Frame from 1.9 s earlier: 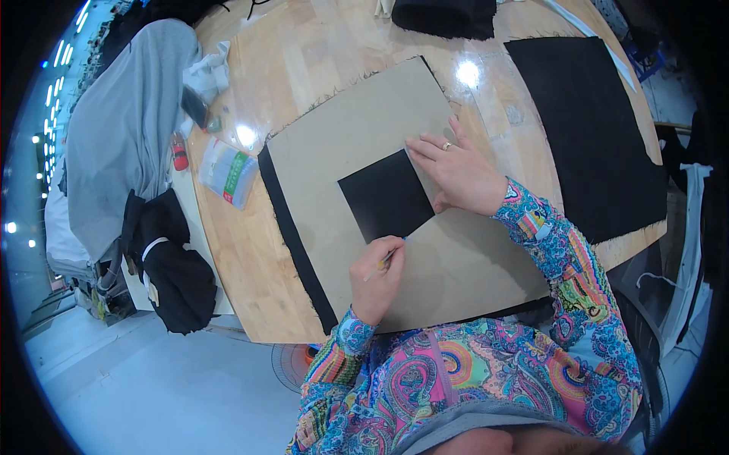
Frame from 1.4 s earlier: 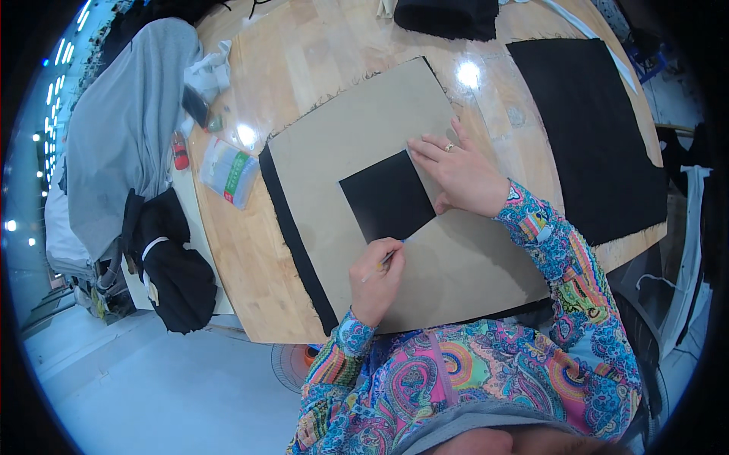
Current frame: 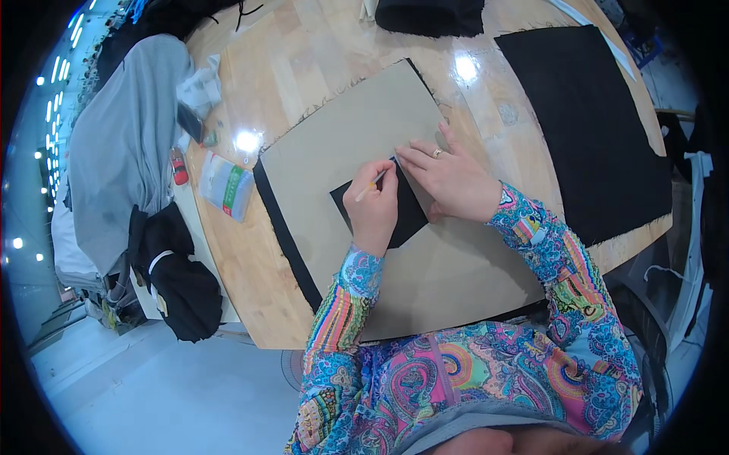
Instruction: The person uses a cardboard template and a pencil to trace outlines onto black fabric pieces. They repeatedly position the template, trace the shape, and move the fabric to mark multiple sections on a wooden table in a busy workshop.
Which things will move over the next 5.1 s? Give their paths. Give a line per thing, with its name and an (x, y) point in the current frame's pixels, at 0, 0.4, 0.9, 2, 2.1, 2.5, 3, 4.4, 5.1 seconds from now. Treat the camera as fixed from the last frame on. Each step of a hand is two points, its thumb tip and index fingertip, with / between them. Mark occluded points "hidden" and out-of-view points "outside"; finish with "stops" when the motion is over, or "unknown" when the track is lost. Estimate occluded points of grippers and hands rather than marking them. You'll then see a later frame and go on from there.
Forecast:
cardboard template with pocket cutout: (419, 191) (419, 191) (419, 191) (266, 244) (243, 251) stops
thin marking pencil: (370, 185) (406, 248) (331, 274) (191, 328) (213, 327) (350, 305) (340, 305) (376, 267) (238, 267)
black fabric panel: (406, 210) (406, 210) (406, 210) (406, 210) (389, 213) (403, 212) (414, 211) (386, 237) (581, 320)
left hand: (389, 169)/(387, 167) (421, 230)/(422, 226) (352, 239)/(350, 230) (192, 307)/(188, 309) (186, 310)/(180, 311) (356, 321)/(354, 317) (352, 311)/(348, 312) (392, 259)/(379, 255) (294, 229)/(270, 237)
right hand: (438, 209)/(407, 158) (438, 211)/(407, 156) (438, 213)/(407, 156) (461, 181)/(462, 153) (453, 195)/(455, 167) (469, 251)/(474, 232) (405, 305)/(395, 291) (405, 255)/(408, 246) (679, 183)/(685, 176)

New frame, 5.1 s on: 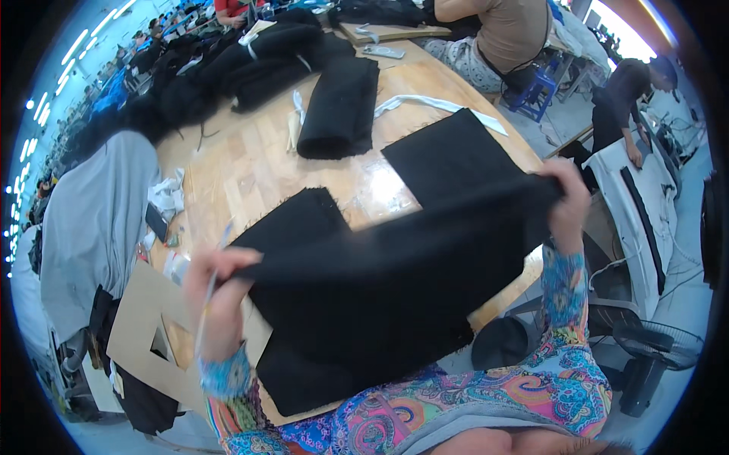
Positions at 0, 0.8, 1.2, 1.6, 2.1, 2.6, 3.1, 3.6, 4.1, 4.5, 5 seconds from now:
cardboard template with pocket cutout: (182, 324) (182, 324) (182, 324) (182, 324) (182, 324) (203, 329) stops
thin marking pencil: (212, 287) (450, 210) (477, 281) (482, 295) (282, 367) (207, 394) (231, 405) (436, 328) (439, 321) (455, 315) (222, 392)
black fabric panel: (404, 256) (503, 163) (492, 191) (494, 194) (466, 197) stops
black fabric panel: (336, 358) (336, 358) (336, 358) (336, 358) (336, 358) (336, 358) (336, 358) (300, 313) (297, 319) (304, 313) (293, 333)
left hand: (249, 266)/(234, 268) (453, 213)/(456, 209) (478, 276)/(482, 274) (488, 299)/(486, 286) (296, 344)/(293, 342) (216, 377)/(206, 379) (229, 386)/(218, 389) (436, 345)/(435, 341) (443, 348)/(443, 345) (456, 341)/(456, 337) (217, 374)/(210, 380)
right hand: (546, 182)/(549, 172) (579, 144)/(573, 138) (580, 200)/(575, 195) (562, 182)/(569, 171) (447, 148)/(454, 141) (363, 203)/(357, 190) (344, 228)/(343, 216) (334, 191)/(339, 183) (335, 188)/(339, 185) (354, 180)/(355, 174) (374, 327)/(355, 288)

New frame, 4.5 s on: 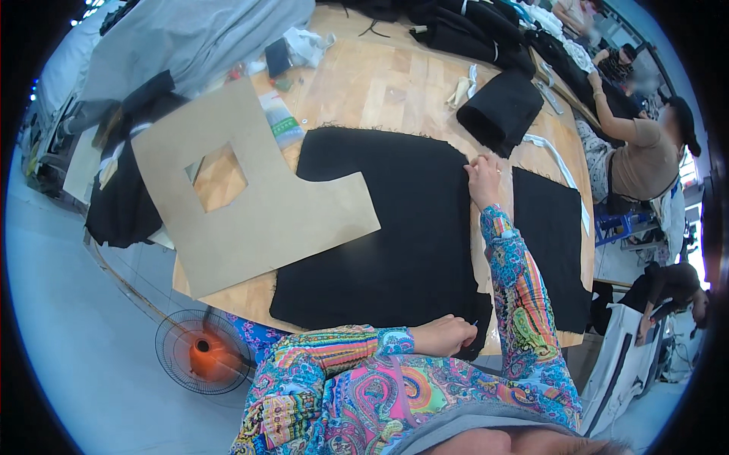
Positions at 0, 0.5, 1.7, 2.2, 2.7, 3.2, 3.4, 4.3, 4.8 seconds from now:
cardboard template with pocket cutout: (256, 191) (256, 191) (140, 164) (106, 195) (279, 214) (417, 254) (413, 259) (397, 262) (393, 264)
thin marking pencil: (472, 326) (213, 256) (75, 314) (70, 338) (112, 285) (318, 242) (322, 244) (320, 255) (318, 256)
left hand: (457, 348)/(460, 345) (221, 236)/(209, 237) (62, 274)/(65, 294) (51, 290)/(54, 317) (123, 222)/(114, 240) (330, 233)/(325, 232) (331, 241)/(326, 236) (330, 251)/(324, 245) (328, 250)/(323, 245)
right hand: (465, 166)/(471, 163) (407, 292)/(416, 249) (480, 309)/(488, 307) (523, 303)/(532, 293) (623, 194)/(643, 177) (442, 160)/(444, 129) (374, 170)/(375, 140) (346, 171)/(352, 144) unknown

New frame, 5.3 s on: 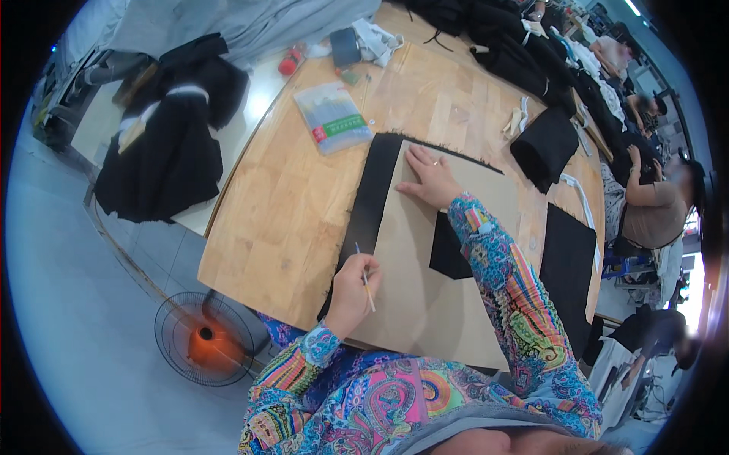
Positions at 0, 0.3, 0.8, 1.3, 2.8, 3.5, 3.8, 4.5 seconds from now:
cardboard template with pocket cutout: (444, 282) (440, 281) (442, 280) (441, 280) (480, 275) stops
thin marking pencil: (366, 279) (347, 336) (346, 333) (343, 334) (405, 249) (450, 216) (449, 219) (394, 202)
left hand: (378, 275)/(375, 269) (363, 328)/(352, 326) (360, 328)/(349, 327) (357, 328)/(348, 327) (417, 249)/(417, 239) (466, 224)/(466, 222) (465, 225)/(463, 222) (415, 209)/(411, 206)

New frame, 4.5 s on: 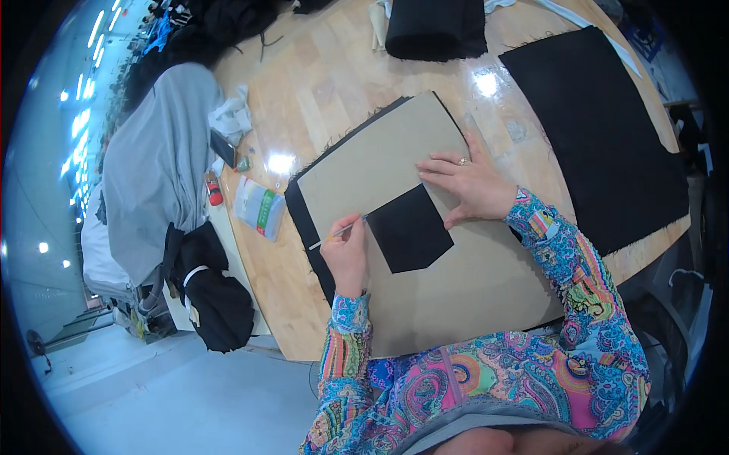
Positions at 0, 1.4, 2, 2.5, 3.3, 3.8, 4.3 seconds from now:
thin marking pencil: (336, 233) (351, 228) (359, 217) (393, 200) (339, 232) (338, 234) (358, 243)
left hand: (358, 219)/(357, 216) (360, 219)/(359, 216) (379, 206)/(378, 204) (414, 188)/(410, 187) (358, 218)/(357, 219) (356, 220)/(355, 221) (367, 232)/(365, 231)

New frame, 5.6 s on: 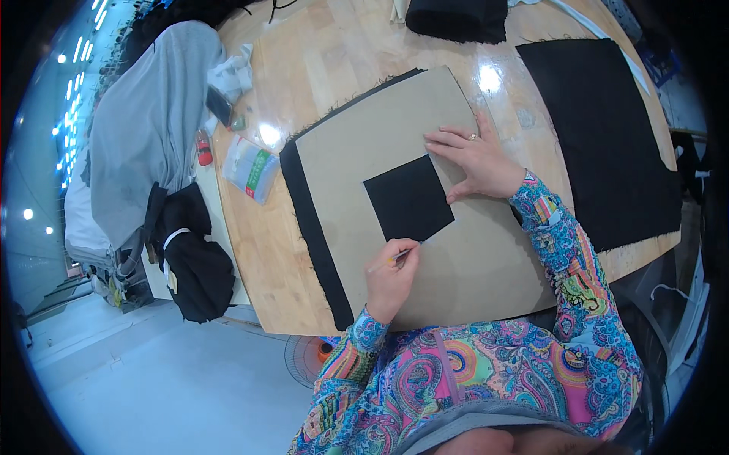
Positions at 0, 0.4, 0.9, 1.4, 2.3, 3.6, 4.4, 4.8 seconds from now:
thin marking pencil: (398, 256) (386, 253) (371, 257) (424, 244) (403, 261) (400, 170) (433, 243) (363, 263)
left hand: (415, 249)/(415, 246) (399, 248)/(398, 245) (391, 248)/(390, 244) (445, 233)/(444, 227) (418, 250)/(418, 244) (418, 161)/(414, 161) (448, 229)/(448, 225) (385, 233)/(384, 226)

